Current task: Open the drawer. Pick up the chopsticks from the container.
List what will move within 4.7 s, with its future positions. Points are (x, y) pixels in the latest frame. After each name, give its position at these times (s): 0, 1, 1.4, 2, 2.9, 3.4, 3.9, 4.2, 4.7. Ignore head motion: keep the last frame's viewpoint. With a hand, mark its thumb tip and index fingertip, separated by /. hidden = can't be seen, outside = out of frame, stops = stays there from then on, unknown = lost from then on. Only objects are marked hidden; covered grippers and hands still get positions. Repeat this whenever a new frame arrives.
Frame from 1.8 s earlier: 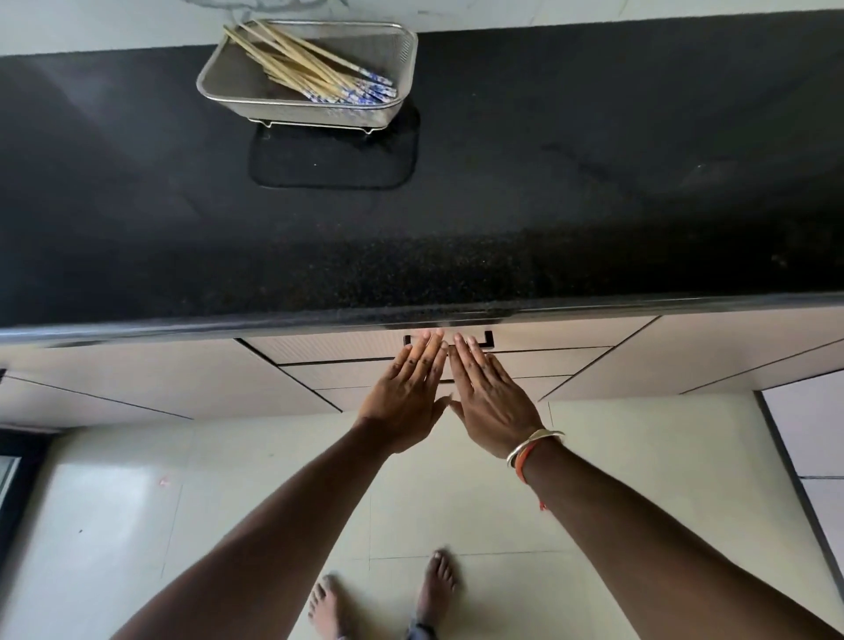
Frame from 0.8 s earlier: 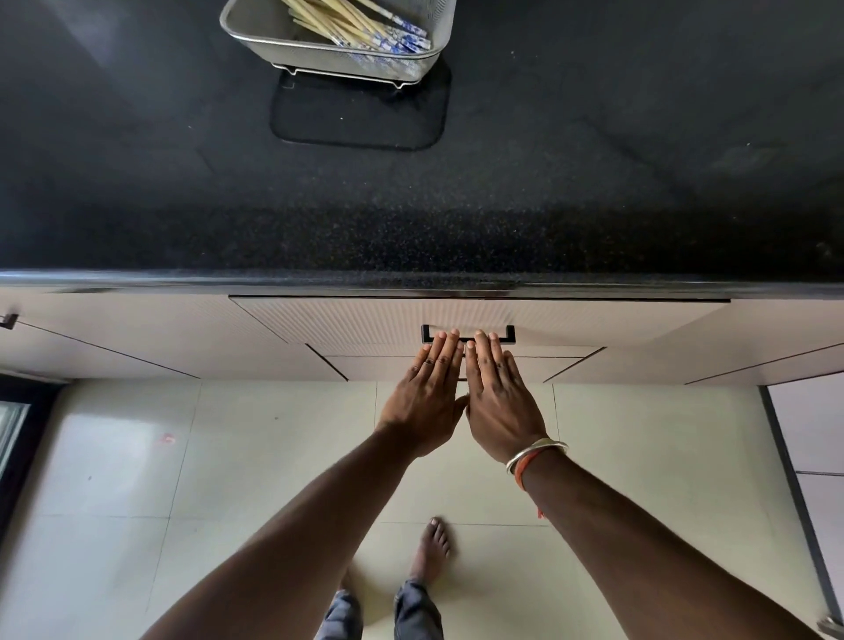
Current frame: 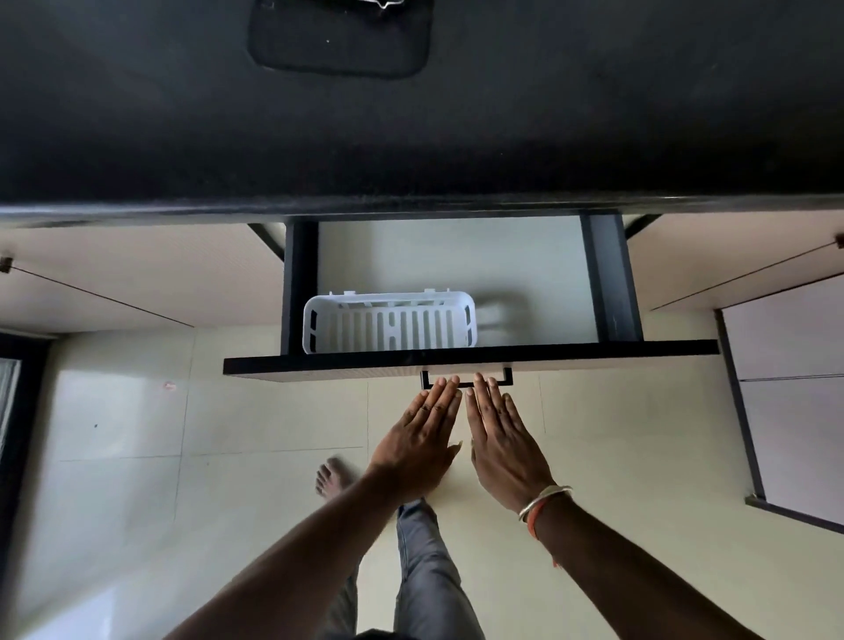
left hand: (457, 441)/(450, 394) (457, 502)/(452, 451) (319, 255)/(320, 209) outside outside outside outside outside outside
right hand: (481, 428)/(477, 390) (479, 500)/(468, 467) (379, 277)/(378, 205) outside outside outside outside outside outside

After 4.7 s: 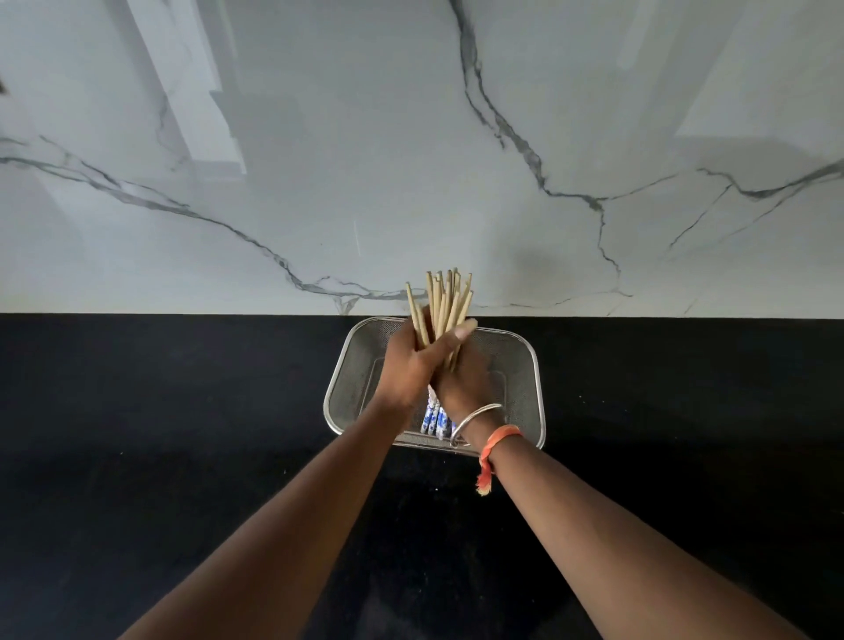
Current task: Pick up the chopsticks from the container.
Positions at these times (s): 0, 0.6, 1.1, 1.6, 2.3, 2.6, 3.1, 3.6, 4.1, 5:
bunch of blue-patterned wooden chopsticks: (442, 343) (451, 338) (461, 342) (441, 468) (391, 557) (375, 559) (337, 577) (309, 581) (313, 572) (334, 571)
bunch of blue-patterned wooden chopsticks: hidden hidden hidden hidden hidden (425, 581) (416, 521) (488, 515) stops
left hand: (468, 324)/(459, 321) (488, 327)/(462, 340) (516, 346)/(470, 363) (498, 495)/(452, 505) (379, 517)/(408, 510) (372, 520)/(402, 515) (326, 543)/(341, 541) (308, 549)/(310, 542) (318, 539)/(319, 532) (343, 537)/(343, 534)
right hand: (426, 350)/(423, 336) (439, 362)/(449, 347) (427, 392)/(439, 375) (430, 516)/(434, 494) (377, 572)/(390, 571) (393, 583)/(410, 588) (379, 565)/(412, 561) (435, 527)/(449, 552) (450, 475)/(461, 506) (459, 459)/(467, 489)

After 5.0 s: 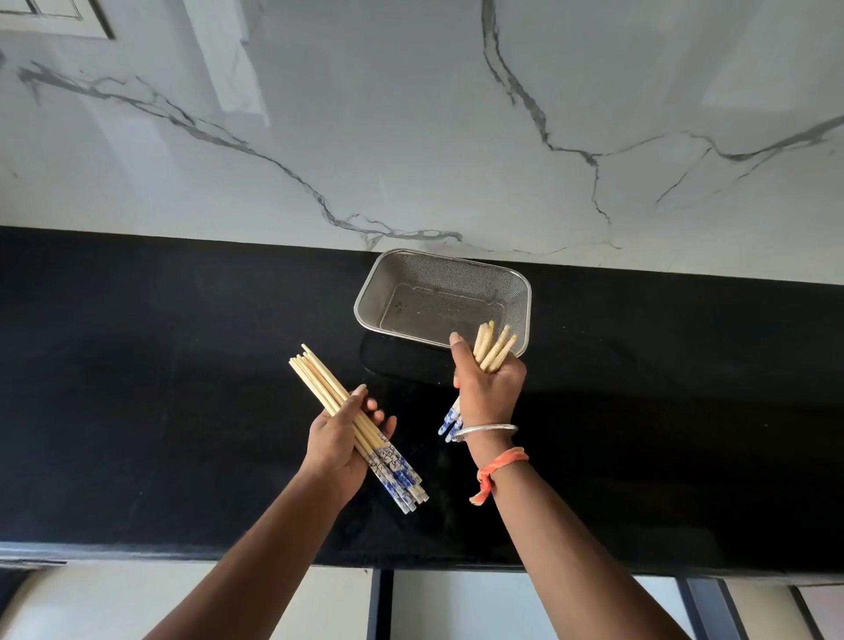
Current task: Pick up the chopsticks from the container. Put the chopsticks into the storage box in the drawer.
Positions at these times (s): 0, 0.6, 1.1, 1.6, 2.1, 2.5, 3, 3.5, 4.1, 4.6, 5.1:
bunch of blue-patterned wooden chopsticks: (359, 428) (369, 421) (357, 416) (370, 449) (448, 616) (428, 598) (419, 589) (424, 585) stops
bunch of blue-patterned wooden chopsticks: (480, 376) (486, 389) (486, 530) outside outside outside outside stops
left hand: (369, 393)/(368, 394) (383, 387)/(382, 391) (376, 397)/(379, 403) (392, 431)/(396, 434) (447, 558)/(449, 604) (430, 547)/(431, 588) (423, 541)/(427, 580) (429, 539)/(433, 575) stops
right hand: (457, 335)/(462, 360) (456, 365)/(468, 381) (452, 512)/(475, 527) outside outside outside outside outside outside outside outside

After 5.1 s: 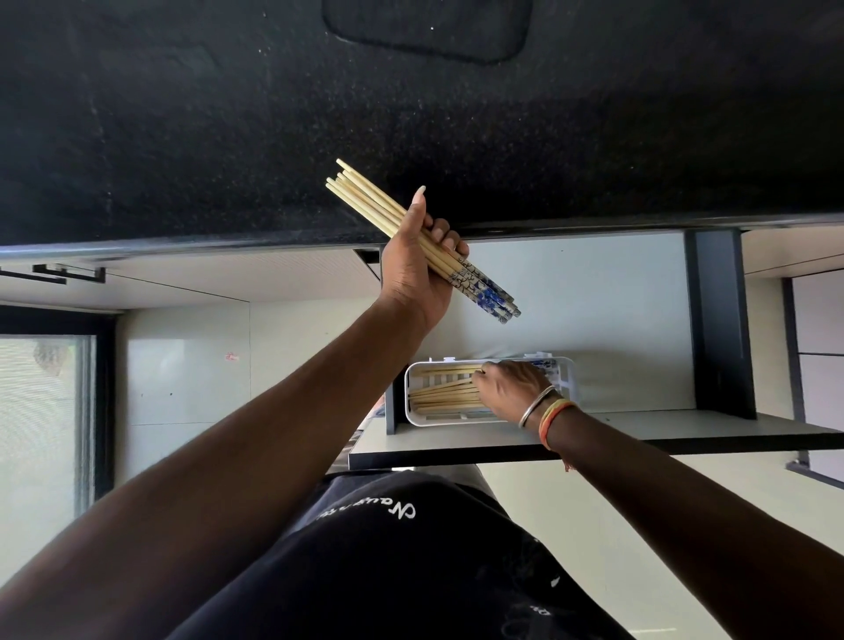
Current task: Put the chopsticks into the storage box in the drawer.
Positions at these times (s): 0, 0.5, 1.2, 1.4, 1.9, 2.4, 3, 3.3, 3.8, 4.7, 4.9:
bunch of blue-patterned wooden chopsticks: (423, 241) (420, 197) outside outside outside (481, 21) (482, 383) (476, 386) (486, 382) stops
left hand: (427, 203)/(431, 230) (442, 135)/(430, 175) (502, 55)/(506, 32) (498, 56)/(486, 28) outside outside (462, 394)/(478, 375) (442, 379)/(449, 372) (417, 395)/(437, 368) (486, 426)/(474, 387) (486, 424)/(474, 380)
right hand: (498, 382)/(495, 386) (540, 301)/(526, 287) outside outside outside/(454, 17) (473, 78)/(497, 85) (499, 395)/(502, 384) (501, 377)/(492, 378) (535, 380)/(531, 392) (519, 383)/(516, 390) (531, 393)/(502, 385)

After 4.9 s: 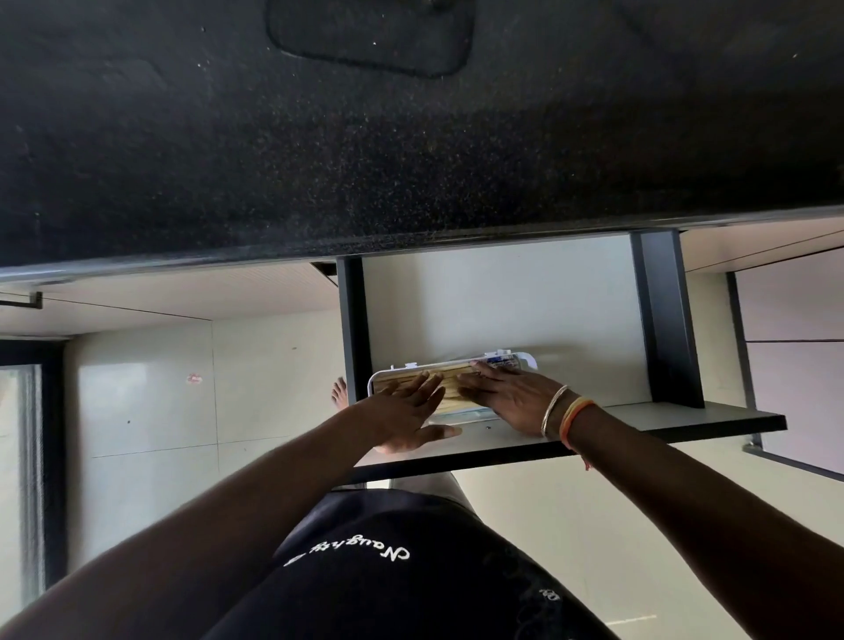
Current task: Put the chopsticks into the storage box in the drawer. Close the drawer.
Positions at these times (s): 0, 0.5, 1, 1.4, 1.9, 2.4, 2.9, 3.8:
kitchen drawer with black handle: (521, 351) (521, 351) (521, 351) (521, 351) (521, 351) (521, 351) (517, 332) (516, 288)
left hand: (451, 431)/(439, 388) (445, 436)/(438, 397) (445, 439)/(434, 393) (455, 434)/(433, 391) (447, 423)/(427, 376) (483, 426)/(441, 364) (469, 365)/(431, 307) (462, 344)/(436, 289)
right hand: (496, 396)/(467, 390) (504, 408)/(469, 405) (497, 402)/(465, 394) (498, 395)/(461, 392) (521, 392)/(466, 383) (497, 420)/(501, 395) (487, 361)/(516, 311) (479, 335)/(482, 286)

